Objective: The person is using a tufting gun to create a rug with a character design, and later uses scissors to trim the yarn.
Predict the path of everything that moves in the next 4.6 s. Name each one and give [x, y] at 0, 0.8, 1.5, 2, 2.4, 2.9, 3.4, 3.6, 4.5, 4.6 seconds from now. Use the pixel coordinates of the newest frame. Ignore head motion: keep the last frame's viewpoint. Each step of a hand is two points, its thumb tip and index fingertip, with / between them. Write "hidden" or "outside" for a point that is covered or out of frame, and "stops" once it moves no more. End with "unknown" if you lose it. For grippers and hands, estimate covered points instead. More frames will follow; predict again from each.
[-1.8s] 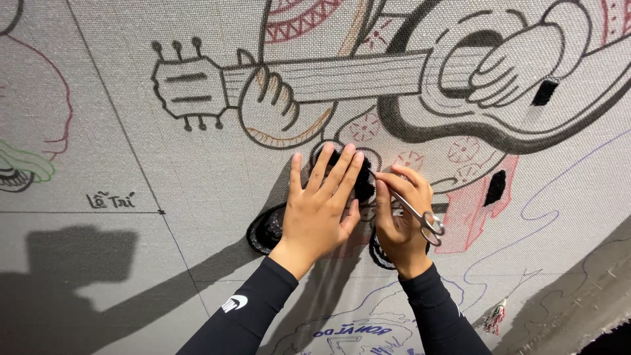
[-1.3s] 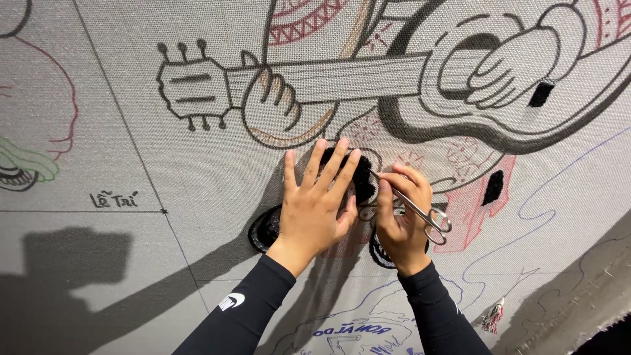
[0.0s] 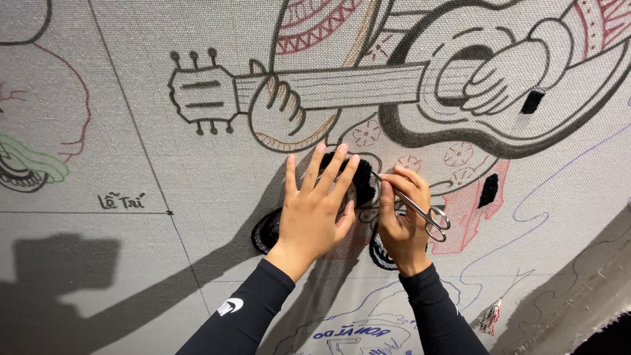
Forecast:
small metal scissors: [415, 207] [415, 199] [408, 196] [403, 198] [395, 190] [407, 182] [392, 176] [412, 183] [405, 181] [396, 184]
left hand: [351, 203]/[356, 156] [350, 204]/[358, 160] [345, 204]/[348, 158] [332, 204]/[324, 156] [341, 208]/[339, 160] [342, 209]/[347, 161] [343, 208]/[347, 160] [341, 207]/[345, 159] stops
right hand: [386, 187]/[386, 178] [384, 178]/[384, 169] [376, 176]/[377, 167] [370, 174]/[369, 167] [363, 171]/[365, 162] [369, 166]/[368, 160] [362, 164]/[362, 156] [374, 167]/[371, 161] [370, 165]/[369, 160] [365, 167]/[366, 160]

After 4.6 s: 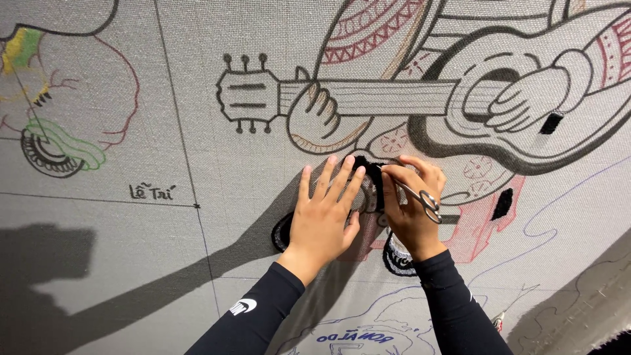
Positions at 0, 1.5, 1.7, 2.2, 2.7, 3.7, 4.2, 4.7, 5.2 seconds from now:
small metal scissors: [414, 194] [422, 197] [412, 199] [425, 196] [413, 192] [429, 194] [453, 201] [491, 238] [482, 294]
left hand: [356, 213]/[362, 167] [356, 214]/[360, 166] [355, 213]/[358, 165] [353, 213]/[355, 163] [352, 213]/[355, 165] [351, 210]/[346, 160] [351, 210]/[348, 162] [360, 214]/[368, 169] [374, 228]/[383, 184]
right hand: [384, 175]/[386, 169] [389, 177]/[390, 170] [382, 176]/[383, 170] [389, 176]/[387, 172] [378, 171]/[378, 165] [388, 174]/[387, 168] [414, 181]/[410, 175] [465, 219]/[446, 215] [463, 279]/[445, 273]

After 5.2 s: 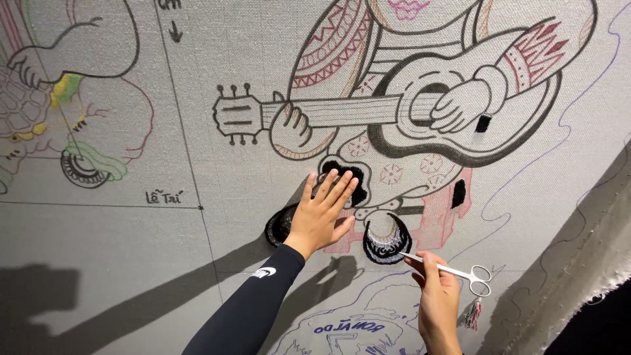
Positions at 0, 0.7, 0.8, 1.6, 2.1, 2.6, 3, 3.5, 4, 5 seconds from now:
small metal scissors: [449, 269] [452, 269] [450, 263] [367, 242] [395, 247] [406, 225] [402, 224] [399, 229] [392, 225] [399, 232]
left hand: [353, 217]/[355, 178] [361, 216]/[361, 177] [361, 218]/[362, 182] [359, 215]/[368, 219] [364, 218]/[371, 222] [359, 221]/[354, 197] [361, 226]/[357, 198] [361, 232]/[360, 201] [362, 231]/[359, 198] [359, 229]/[353, 193]
right hand: [432, 258]/[418, 255] [428, 258]/[425, 256] [421, 251]/[420, 247] [382, 256]/[377, 245] [377, 240]/[379, 221] [383, 215]/[385, 204] [380, 211]/[383, 202] [374, 210]/[374, 201] [373, 206]/[373, 198] [373, 210]/[373, 203]

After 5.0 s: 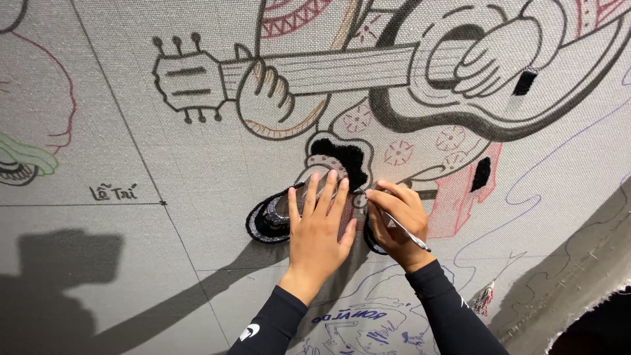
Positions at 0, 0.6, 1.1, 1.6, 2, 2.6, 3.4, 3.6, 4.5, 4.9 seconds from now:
small metal scissors: [402, 228] [400, 226] [402, 229] [383, 222] [380, 227] [394, 228] [386, 223] [401, 230] [398, 228] [396, 224]
right hand: [370, 201]/[370, 193] [367, 202]/[367, 192] [368, 203]/[368, 194] [363, 200]/[361, 189] [363, 204]/[357, 190] [364, 203]/[364, 196] [362, 201]/[360, 192] [368, 204]/[368, 198] [366, 204]/[366, 197] [364, 201]/[363, 193]

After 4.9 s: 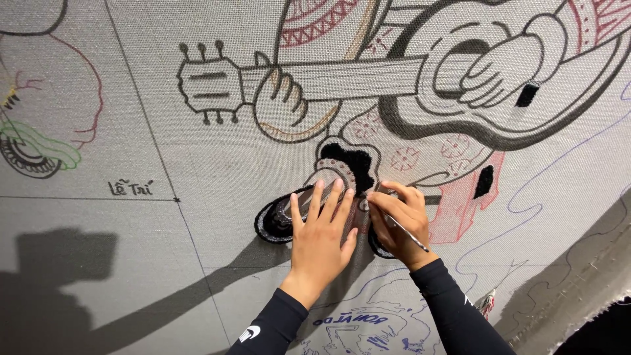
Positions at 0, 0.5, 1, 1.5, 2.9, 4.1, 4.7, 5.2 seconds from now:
small metal scissors: [401, 228] [396, 228] [403, 235] [389, 230] [431, 237] [409, 190] [414, 186] [402, 189]
left hand: [356, 231]/[350, 190] [356, 232]/[349, 192] [353, 234]/[347, 194] [354, 234]/[349, 193] [367, 229]/[375, 191] [361, 208]/[365, 160] [357, 203]/[365, 155] [353, 200]/[359, 153]
right hand: [371, 205]/[370, 197] [370, 204]/[368, 196] [370, 209]/[371, 202] [365, 207]/[364, 200] [407, 219]/[403, 208] [381, 170]/[384, 162] [383, 166]/[384, 160] [375, 163]/[377, 156]

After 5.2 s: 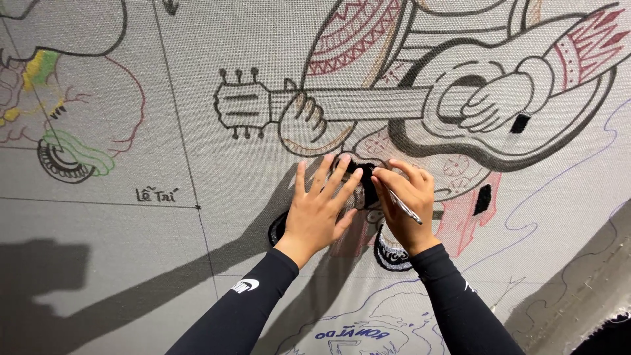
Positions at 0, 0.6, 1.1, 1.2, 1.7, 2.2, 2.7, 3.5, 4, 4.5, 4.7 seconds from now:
small metal scissors: [399, 202] [403, 199] [400, 199] [399, 199] [407, 202] [403, 200] [389, 247] [384, 210] [365, 199] [400, 243] [380, 263]
left hand: [353, 213]/[360, 169] [349, 209]/[349, 161] [349, 209]/[347, 162] [351, 210]/[349, 163] [348, 211]/[345, 164] [339, 205]/[328, 161] [360, 210]/[354, 199] [336, 210]/[335, 175] [335, 213]/[339, 172] [347, 217]/[341, 191] [361, 214]/[366, 226]
right hand: [375, 178]/[376, 172] [377, 180]/[377, 176] [377, 179]/[377, 174] [374, 178]/[375, 173] [382, 181]/[382, 175] [374, 181]/[375, 175] [372, 220]/[372, 210] [355, 188]/[357, 180] [345, 180]/[347, 174] [378, 216]/[378, 204] [371, 244]/[364, 228]

